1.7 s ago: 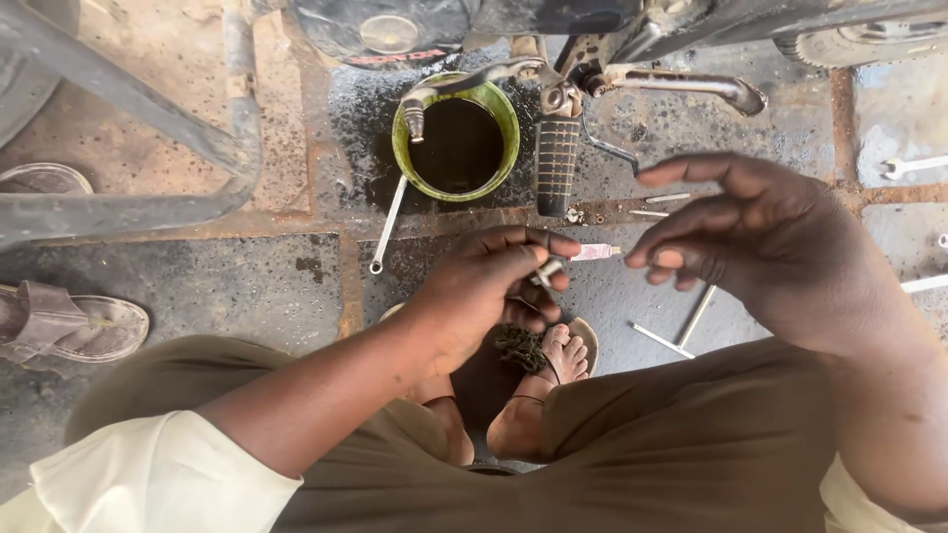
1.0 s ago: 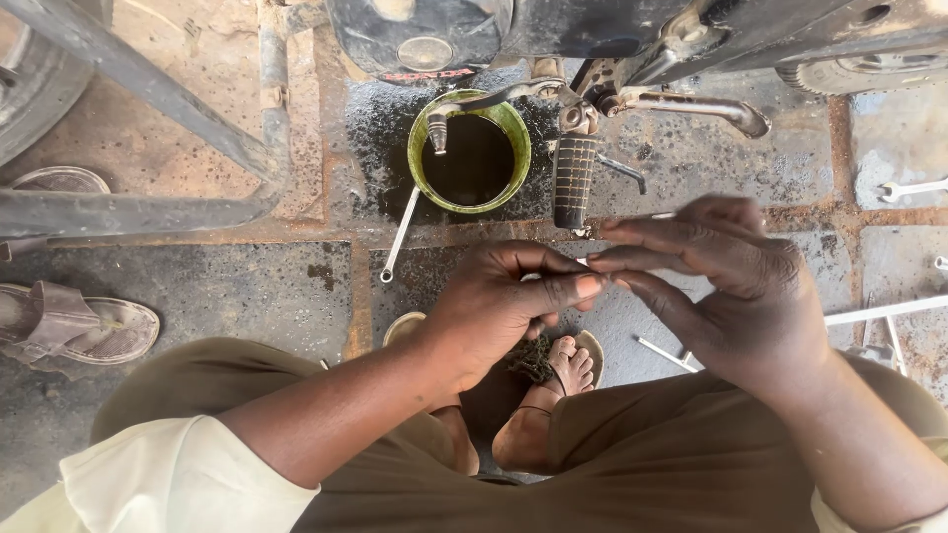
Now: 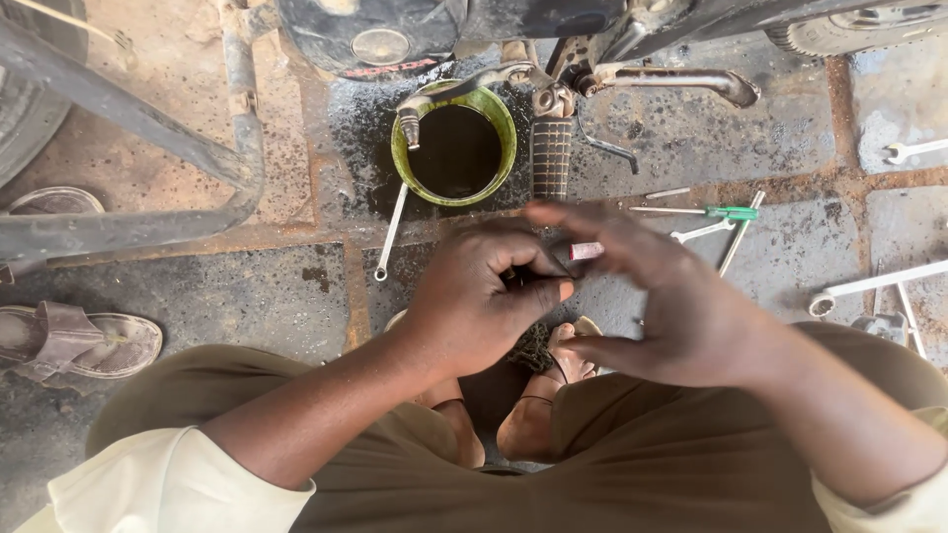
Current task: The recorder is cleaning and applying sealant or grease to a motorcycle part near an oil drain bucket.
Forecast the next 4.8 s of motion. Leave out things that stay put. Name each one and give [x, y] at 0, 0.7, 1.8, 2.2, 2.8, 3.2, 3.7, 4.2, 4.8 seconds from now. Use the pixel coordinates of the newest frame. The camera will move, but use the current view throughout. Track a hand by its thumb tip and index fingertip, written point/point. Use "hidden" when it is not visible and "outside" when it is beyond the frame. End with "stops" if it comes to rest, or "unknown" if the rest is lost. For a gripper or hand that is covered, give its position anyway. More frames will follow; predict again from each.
metal drain bolt: hidden [506, 233] [577, 274] [574, 256] [563, 223] [568, 243] [582, 256] [577, 250] [557, 223]
thin dark thread: [560, 271] [601, 237] [588, 252] [586, 243] [580, 254] [575, 261] [577, 248] [569, 248] [560, 248]
left hand: [568, 290]/[550, 291] [512, 240]/[530, 216] [562, 273]/[582, 250] [561, 267]/[573, 250] [547, 240]/[558, 211] [537, 255]/[567, 221] [571, 286]/[584, 243] [560, 271]/[565, 246] [551, 251]/[543, 225]
right hand: [570, 303]/[550, 237] [641, 232]/[645, 232] [606, 255]/[611, 242] [601, 249]/[607, 240] [557, 285]/[558, 265] [594, 259]/[592, 236] [600, 254]/[599, 227] [591, 251]/[593, 240] [583, 268]/[575, 240]

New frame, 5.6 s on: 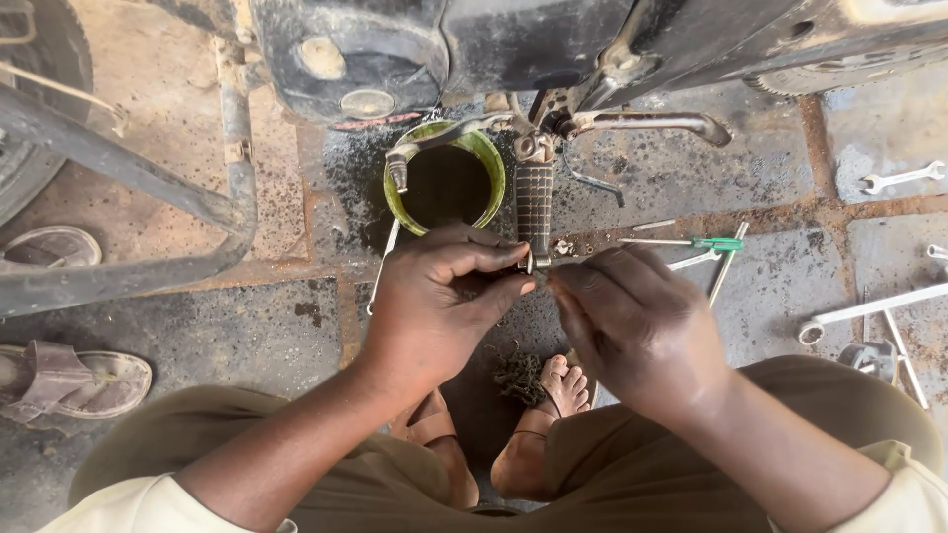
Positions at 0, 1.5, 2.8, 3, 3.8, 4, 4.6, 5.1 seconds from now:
metal drain bolt: [536, 262] [544, 270] [512, 290] [490, 287] hidden hidden hidden hidden
red and white sealant tube: [572, 279] [572, 279] [572, 279] [572, 279] [565, 308] [546, 331] [504, 333] [488, 313]
small off-white tube cap: hidden hidden hidden [609, 271] hidden hidden hidden [553, 306]
left hand: [526, 285]/[525, 260] [525, 282]/[536, 273] [491, 299]/[513, 280] [485, 293]/[503, 273] [524, 292]/[527, 291] [568, 362]/[524, 292] [529, 331]/[513, 321] [520, 316]/[507, 307]
right hand: [562, 295]/[559, 276] [562, 311]/[556, 278] [593, 301]/[589, 263] [635, 298]/[635, 283] [593, 288]/[595, 282] [568, 275]/[591, 296] [544, 301]/[556, 308] [559, 324]/[547, 298]

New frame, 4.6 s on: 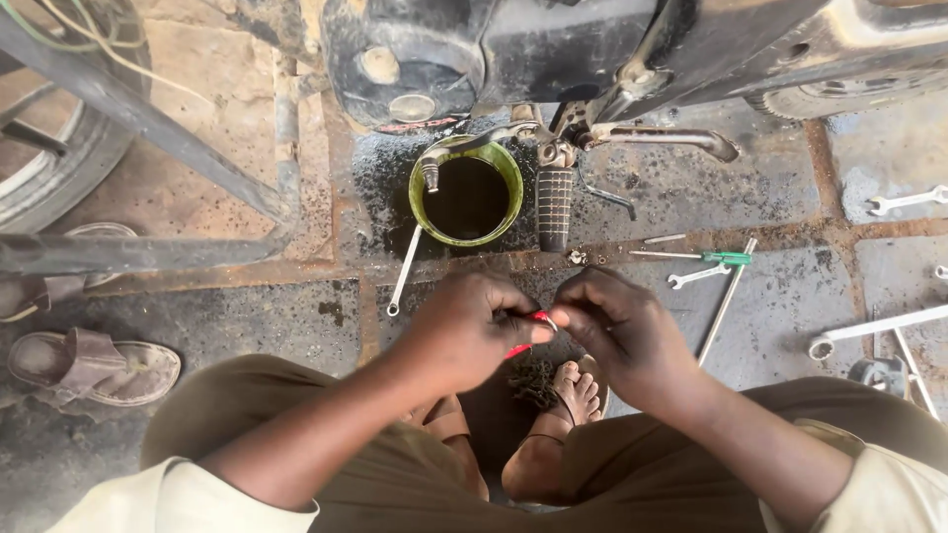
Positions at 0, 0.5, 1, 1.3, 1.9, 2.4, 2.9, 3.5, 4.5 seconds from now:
red and white sealant tube: [530, 330] [504, 315] [472, 308] [469, 316] [457, 331] [507, 326] [534, 337] [542, 324] [545, 341]
small off-white tube cap: hidden [572, 311] [563, 313] [569, 304] [585, 325] [587, 327] [597, 316] hidden hidden
left hand: [548, 335]/[533, 327] [540, 320]/[527, 312] [522, 308]/[498, 305] [514, 315]/[494, 310] [499, 328]/[497, 328] [505, 336]/[505, 337] [533, 344]/[524, 342] [509, 339]/[512, 330] [540, 334]/[537, 323]
right hand: [563, 307]/[573, 315] [578, 329]/[567, 304] [569, 336]/[550, 279] [563, 333]/[539, 301] [550, 334]/[540, 321] [554, 333]/[544, 321] [571, 342]/[558, 330] [557, 340]/[544, 330] [593, 312]/[582, 304]

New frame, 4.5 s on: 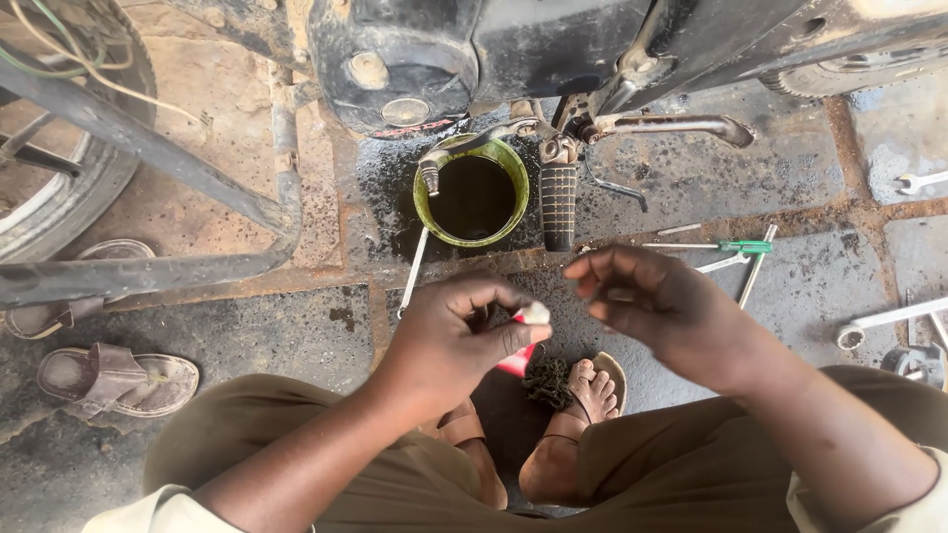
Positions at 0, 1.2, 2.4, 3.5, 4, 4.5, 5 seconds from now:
red and white sealant tube: [521, 341] [533, 320] [534, 348] [516, 310] [516, 316] [524, 326] [530, 321]
left hand: [540, 331]/[537, 320] [540, 339]/[531, 328] [506, 356]/[510, 358] [533, 325]/[535, 311] [541, 341]/[529, 333] [538, 335]/[535, 341] [528, 328]/[523, 319]
right hand: [596, 306]/[585, 298] [575, 331]/[559, 305] [540, 365]/[541, 333] [568, 347]/[553, 318] [578, 341]/[566, 313] [585, 335]/[564, 300] [545, 326]/[561, 329]

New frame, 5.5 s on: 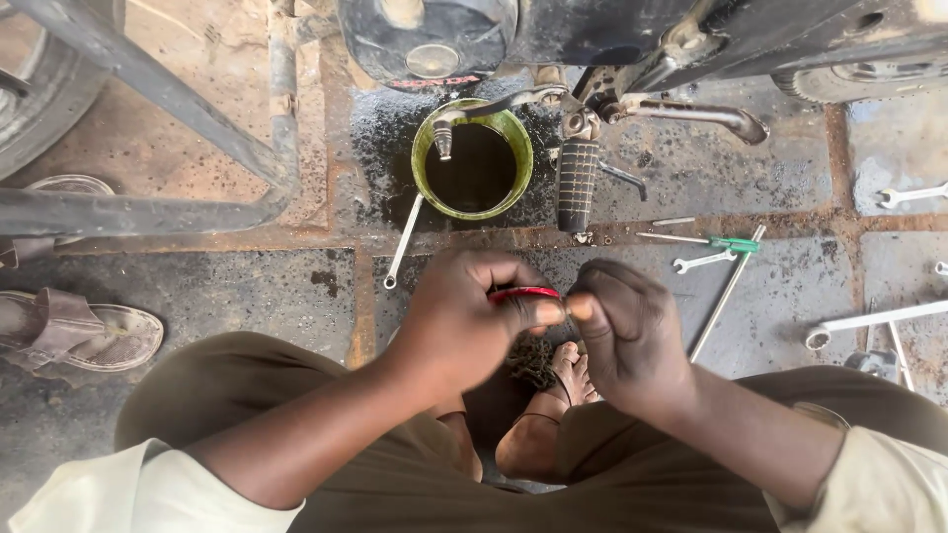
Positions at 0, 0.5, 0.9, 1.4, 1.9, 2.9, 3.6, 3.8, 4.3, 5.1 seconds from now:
red and white sealant tube: [524, 293] [509, 312] [546, 268] [557, 329] [554, 307] [552, 330] [548, 286] [539, 283] [554, 284] [560, 291]
small off-white tube cap: [571, 295] [567, 284] [598, 276] hidden hidden hidden hidden hidden hidden hidden
left hand: [552, 308]/[544, 309] [542, 283]/[539, 284] [548, 286]/[551, 263] [546, 314]/[522, 310] [533, 308]/[519, 309] [525, 316]/[518, 320] [562, 325]/[543, 295] [571, 310]/[566, 261] [536, 288]/[554, 255] [544, 304]/[555, 263]
right hand: [564, 318]/[574, 321] [568, 277]/[579, 269] [585, 289]/[573, 262] [560, 337]/[558, 306] [555, 325]/[554, 295] [563, 335]/[560, 320] [565, 304]/[558, 286] [573, 288]/[563, 266] [582, 296]/[564, 281] [576, 299]/[565, 286]

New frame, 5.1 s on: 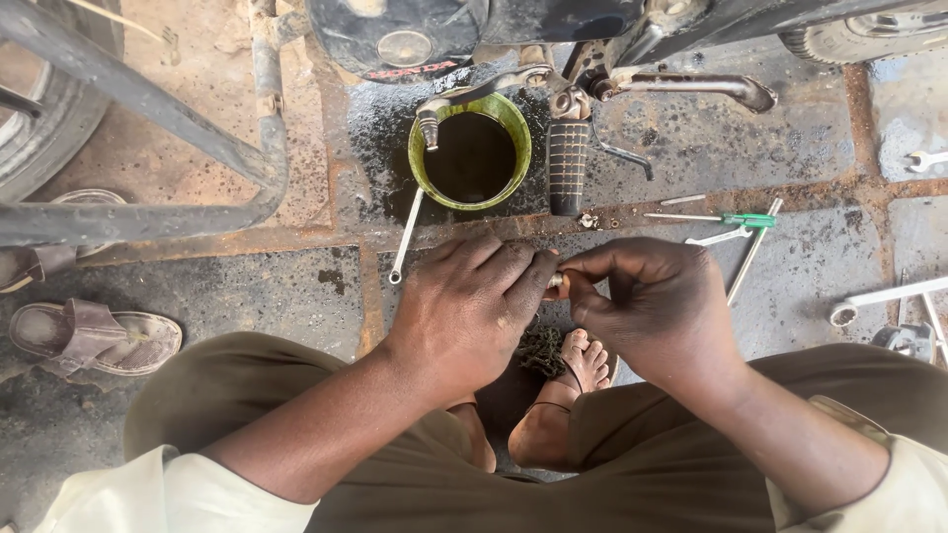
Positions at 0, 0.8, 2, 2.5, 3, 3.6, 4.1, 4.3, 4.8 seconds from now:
red and white sealant tube: [552, 283] [550, 299] [534, 291] [540, 314] [532, 300] [536, 300] [534, 310] [533, 309] [531, 320]
small off-white tube cap: hidden hidden [560, 291] [555, 312] [573, 305] [581, 289] [565, 315] [566, 310] [549, 328]
left hand: [537, 297]/[546, 254] [550, 303]/[573, 282] [541, 306]/[537, 294] [523, 313]/[528, 314] [558, 316]/[539, 300] [546, 311]/[534, 305] [548, 328]/[512, 313] [546, 324]/[512, 312] [549, 335]/[509, 321]
right hand: [571, 289]/[560, 277] [661, 225]/[658, 241] [580, 303]/[567, 275] [563, 327]/[558, 305] [574, 286]/[581, 294] [592, 311]/[582, 285] [582, 328]/[572, 302] [576, 325]/[568, 297] [598, 344]/[557, 295]

